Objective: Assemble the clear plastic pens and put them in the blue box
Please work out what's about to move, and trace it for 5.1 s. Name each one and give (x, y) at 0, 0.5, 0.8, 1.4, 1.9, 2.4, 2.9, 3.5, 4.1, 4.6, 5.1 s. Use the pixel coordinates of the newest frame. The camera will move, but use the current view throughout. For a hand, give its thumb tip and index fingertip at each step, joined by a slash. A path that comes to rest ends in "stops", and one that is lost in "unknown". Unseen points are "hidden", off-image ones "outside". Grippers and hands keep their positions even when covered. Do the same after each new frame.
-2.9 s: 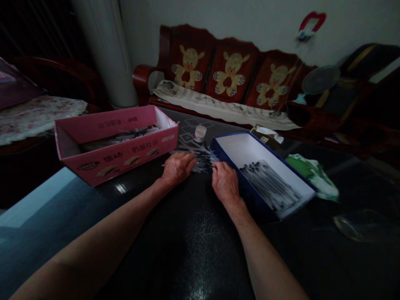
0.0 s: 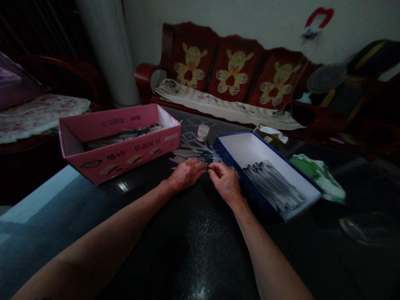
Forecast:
clear plastic pen: (194, 165) (193, 165) (193, 165) (193, 166) (193, 165) (193, 166) (193, 166) (199, 157) (193, 165) (187, 155) (187, 161)
left hand: (205, 170)/(207, 166) (205, 171)/(208, 167) (205, 171)/(208, 168) (206, 172)/(209, 170) (206, 172)/(208, 170) (206, 173)/(208, 171) (206, 173)/(208, 171) (201, 161)/(196, 163) (198, 158)/(201, 157) (191, 154)/(193, 151) (197, 160)/(200, 154)
right hand: (210, 170)/(208, 167) (210, 170)/(208, 167) (210, 168)/(209, 171) (212, 168)/(211, 175) (211, 169)/(210, 176) (212, 167)/(211, 177) (212, 167)/(212, 177) (215, 161)/(210, 170) (188, 179)/(185, 186) (203, 176)/(195, 173) (205, 175)/(199, 171)

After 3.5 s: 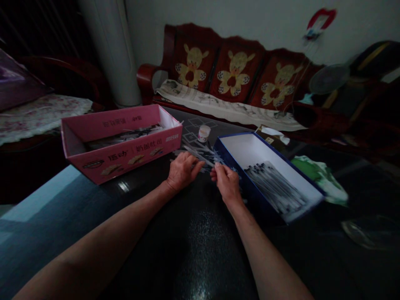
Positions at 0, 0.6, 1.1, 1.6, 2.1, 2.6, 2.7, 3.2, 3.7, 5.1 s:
clear plastic pen: (200, 157) (194, 166) (188, 155) (188, 162) (188, 163) (190, 165) (190, 165) (190, 165) (187, 164) (191, 166)
left hand: (202, 162)/(197, 164) (200, 159)/(202, 158) (192, 155)/(194, 152) (198, 161)/(201, 155) (199, 162)/(202, 156) (204, 170)/(209, 162) (204, 170)/(210, 163) (204, 171)/(209, 163) (203, 167)/(206, 160) (206, 171)/(210, 166)
right hand: (216, 163)/(211, 171) (188, 180)/(186, 187) (204, 177)/(196, 174) (206, 176)/(200, 172) (208, 173)/(202, 171) (215, 165)/(213, 160) (214, 165)/(212, 161) (214, 166)/(211, 162) (222, 180)/(217, 179) (212, 166)/(213, 161)

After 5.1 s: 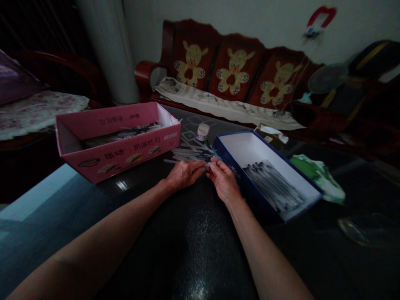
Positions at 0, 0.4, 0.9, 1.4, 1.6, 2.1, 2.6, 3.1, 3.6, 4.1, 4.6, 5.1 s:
clear plastic pen: (190, 164) (189, 165) (189, 165) (190, 165) (191, 164) (202, 159) (227, 154) (270, 176) hidden hidden hidden hidden
clear plastic pen: hidden hidden hidden hidden hidden hidden hidden hidden hidden (191, 165) (195, 162) (200, 151)
left hand: (204, 170)/(209, 164) (203, 170)/(201, 173) (204, 170)/(200, 174) (203, 170)/(199, 172) (204, 169)/(200, 168) (194, 158)/(197, 153) (195, 159)/(196, 143) (192, 157)/(196, 147) (184, 161)/(190, 158) (194, 169)/(198, 167) (201, 166)/(207, 163) (192, 152)/(194, 154)
right hand: (211, 164)/(211, 160) (210, 164)/(210, 159) (210, 164)/(209, 161) (209, 164)/(209, 162) (207, 168)/(210, 163) (214, 165)/(215, 162) (236, 162)/(232, 159) (277, 185)/(275, 185) (224, 165)/(218, 159) (218, 173)/(214, 169) (208, 169)/(205, 162) (213, 163)/(212, 160)

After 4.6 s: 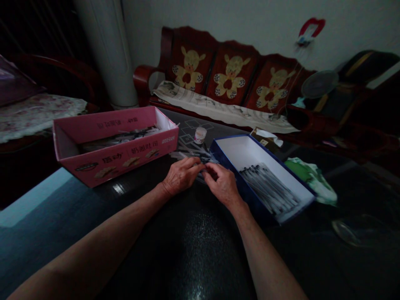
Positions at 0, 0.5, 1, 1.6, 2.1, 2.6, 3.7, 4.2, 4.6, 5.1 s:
clear plastic pen: (193, 166) (197, 155) (183, 149) (183, 161) (181, 161) (183, 162) (187, 164) (189, 165) (185, 163) (184, 163)
left hand: (199, 170)/(204, 166) (189, 155)/(192, 157) (186, 150)/(189, 145) (196, 165)/(198, 161) (196, 166)/(195, 162) (198, 169)/(198, 164) (202, 170)/(203, 163) (201, 169)/(206, 162) (196, 165)/(202, 160) (197, 165)/(199, 159)
right hand: (205, 173)/(202, 166) (210, 167)/(209, 164) (224, 166)/(218, 163) (215, 174)/(213, 174) (213, 170)/(209, 168) (210, 171)/(206, 169) (207, 167)/(209, 167) (207, 166)/(207, 167) (215, 167)/(210, 163) (202, 180)/(204, 181)

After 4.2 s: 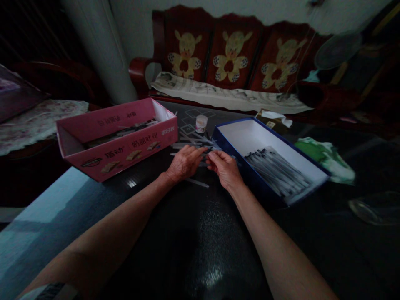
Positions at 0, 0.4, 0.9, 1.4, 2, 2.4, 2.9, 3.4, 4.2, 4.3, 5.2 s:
left hand: (203, 157)/(207, 149) (198, 154)/(204, 147) (199, 154)/(201, 147) (200, 155)/(203, 150) (201, 158)/(205, 153) (201, 158)/(205, 153) (202, 157)/(203, 156) (203, 160)/(205, 158) (203, 161)/(206, 159) (204, 162)/(206, 159) (190, 140)/(192, 139)
right hand: (209, 153)/(209, 155) (217, 154)/(212, 150) (206, 168)/(208, 169) (211, 154)/(210, 151) (207, 156)/(206, 153) (207, 156)/(205, 153) (207, 157)/(204, 157) (208, 158)/(207, 161) (208, 159)/(207, 163) (209, 158)/(208, 166) (198, 159)/(196, 169)

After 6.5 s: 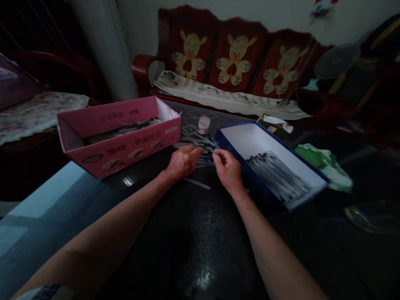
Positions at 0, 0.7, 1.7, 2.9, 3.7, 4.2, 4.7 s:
clear plastic pen: (191, 151) (198, 156) (199, 158) (243, 145) hidden hidden hidden
clear plastic pen barrel: (198, 183) (198, 183) (198, 183) (198, 183) (198, 183) (201, 167) (189, 161)
left hand: (200, 155)/(203, 149) (203, 158)/(205, 154) (206, 161)/(204, 163) (200, 154)/(204, 137) (189, 146)/(193, 137) (187, 142)/(189, 135) (198, 142)/(200, 147)
right hand: (216, 154)/(214, 152) (215, 157)/(212, 153) (211, 160)/(210, 158) (252, 150)/(247, 147) (236, 169)/(231, 168) (207, 176)/(205, 176) (212, 166)/(209, 166)

